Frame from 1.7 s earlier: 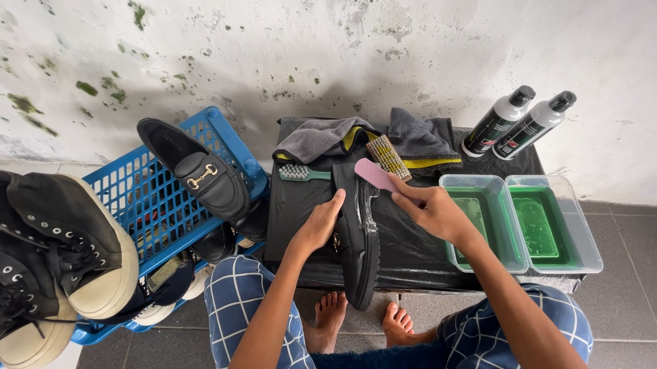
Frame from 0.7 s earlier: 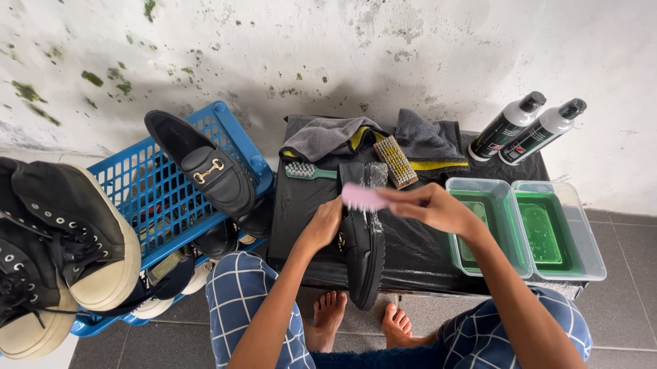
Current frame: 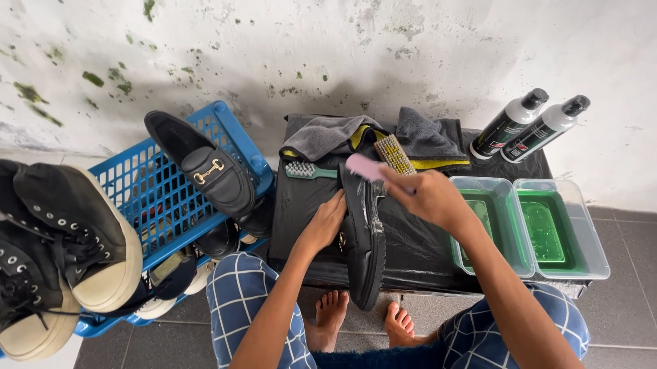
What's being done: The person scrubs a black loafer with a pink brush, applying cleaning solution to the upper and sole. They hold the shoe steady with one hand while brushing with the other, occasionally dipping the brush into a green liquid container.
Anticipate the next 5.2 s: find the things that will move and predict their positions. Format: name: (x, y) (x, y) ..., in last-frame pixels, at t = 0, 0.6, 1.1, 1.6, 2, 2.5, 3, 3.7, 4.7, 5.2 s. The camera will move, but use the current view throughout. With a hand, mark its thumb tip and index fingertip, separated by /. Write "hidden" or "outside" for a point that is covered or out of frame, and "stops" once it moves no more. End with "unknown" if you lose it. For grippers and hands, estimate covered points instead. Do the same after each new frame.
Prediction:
pink brush: (375, 172) (364, 184) (364, 177) (379, 174) (390, 214) (393, 216) (377, 182) (366, 208) (364, 186) (365, 178)
left hand: (345, 212)/(353, 192) (346, 196)/(336, 176) (346, 197)/(339, 179) (347, 198)/(341, 178) (343, 197)/(338, 180) (344, 196)/(338, 180) (343, 197)/(340, 179) (337, 206)/(339, 187) (341, 202)/(342, 186) (345, 196)/(341, 180)
right hand: (387, 189)/(381, 176) (377, 193)/(366, 184) (374, 191)/(364, 174) (400, 188)/(385, 175) (410, 217)/(397, 211) (409, 219)/(397, 213) (389, 198)/(381, 181) (385, 219)/(373, 211) (378, 199)/(370, 192) (378, 198)/(372, 190)

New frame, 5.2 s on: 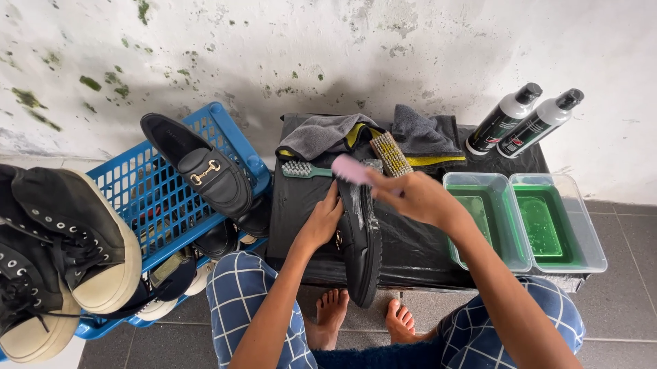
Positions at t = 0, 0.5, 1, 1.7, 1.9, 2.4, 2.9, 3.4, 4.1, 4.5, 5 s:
pink brush: (361, 175) (370, 165) (378, 164) (374, 161) (374, 176) (369, 189) (358, 182) (367, 168) (362, 178) (368, 206) (353, 198)
left hand: (343, 194)/(339, 178) (341, 193)/(336, 171) (338, 182)/(343, 171) (344, 186)/(348, 173) (346, 188)/(346, 173) (347, 188)/(351, 180) (343, 189)/(350, 198) (343, 185)/(347, 174) (344, 187)/(351, 180) (346, 192)/(344, 175) (343, 193)/(347, 182)
right hand: (375, 195)/(369, 187) (385, 180)/(378, 166) (389, 179)/(380, 154) (383, 164)/(374, 151) (385, 177)/(371, 171) (383, 189)/(371, 185) (370, 183)/(358, 174) (374, 179)/(373, 165) (372, 183)/(363, 177) (380, 208)/(369, 202) (361, 205)/(352, 196)

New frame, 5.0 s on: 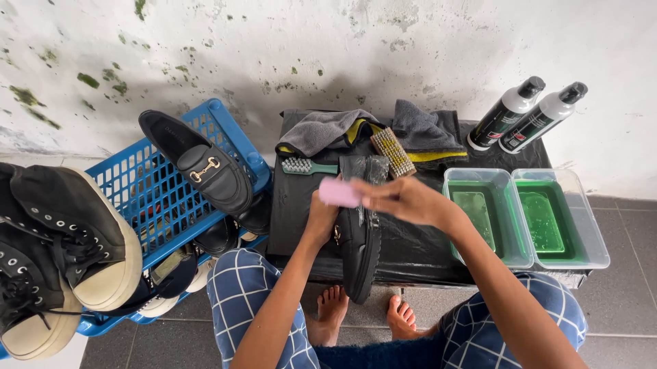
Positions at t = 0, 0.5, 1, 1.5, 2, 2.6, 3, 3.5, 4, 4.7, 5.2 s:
pink brush: (353, 196) (349, 186) (385, 173) (474, 184) (479, 203) (478, 202) (477, 195) (493, 171) (393, 170) (387, 189) (392, 167)
left hand: (343, 190)/(347, 179) (348, 185)/(351, 196) (345, 181)/(347, 168) (333, 178)/(346, 173) (337, 180)/(353, 190) (339, 181)/(351, 176) (333, 179)/(355, 179) (342, 183)/(353, 172) (347, 187)/(349, 170) stops
right hand: (361, 202)/(352, 194) (355, 196)/(350, 187) (396, 185)/(387, 172) (486, 196)/(488, 185) (488, 207)/(488, 204) (486, 207)/(487, 203) (488, 202)/(487, 199) (504, 185)/(504, 167) (408, 174)/(396, 157) (405, 192)/(391, 178) (406, 175)/(398, 165)

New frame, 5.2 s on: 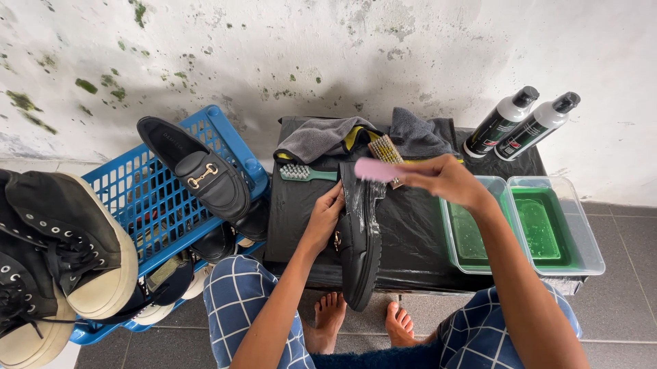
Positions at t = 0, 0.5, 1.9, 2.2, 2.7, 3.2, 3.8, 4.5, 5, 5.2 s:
pink brush: (391, 172) (374, 182) (380, 164) (377, 167) (381, 172) (373, 196) (371, 203) (376, 178) (379, 171) (374, 179)
right hand: (405, 180)/(398, 170) (387, 186)/(379, 176) (391, 171)/(386, 159) (385, 176)/(379, 164) (394, 177)/(386, 167) (383, 200)/(374, 195) (383, 205)/(377, 196) (385, 190)/(378, 175) (388, 178)/(386, 166) (385, 186)/(380, 174)

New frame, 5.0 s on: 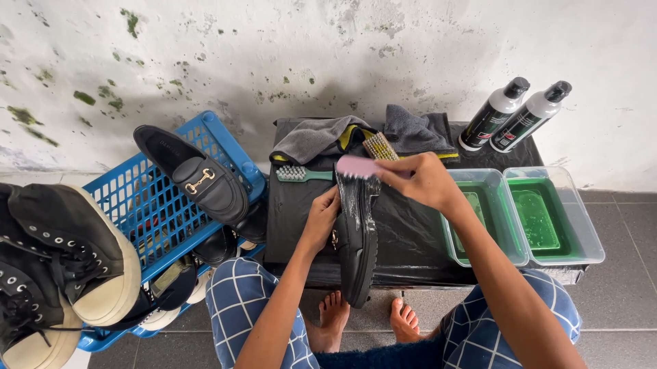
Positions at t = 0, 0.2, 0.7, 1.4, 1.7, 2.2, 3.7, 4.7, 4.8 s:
pink brush: (371, 168) (366, 176) (362, 179) (373, 162) (381, 170) (384, 176) (396, 163) (393, 207) (392, 192)
right hand: (380, 174)/(378, 163) (377, 183)/(373, 171) (374, 187)/(369, 176) (381, 173)/(377, 162) (394, 178)/(388, 170) (397, 187)/(391, 185) (406, 180)/(403, 164) (406, 215)/(398, 206) (404, 202)/(397, 194)

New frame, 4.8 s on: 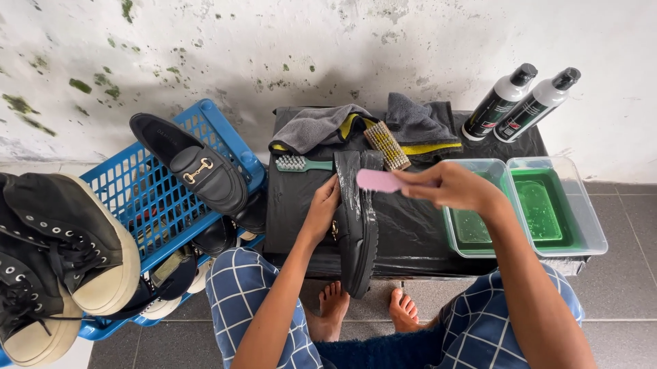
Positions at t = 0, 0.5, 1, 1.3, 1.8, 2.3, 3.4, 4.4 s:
pink brush: (393, 182) (393, 183) (396, 155) (395, 167) (374, 177) (380, 160) (380, 181) (377, 199)
right hand: (406, 193)/(398, 184) (405, 194)/(399, 182) (404, 171)/(402, 158) (407, 181)/(403, 168) (387, 189)/(381, 182) (393, 174)/(388, 159) (391, 191)/(382, 180) (390, 206)/(380, 195)

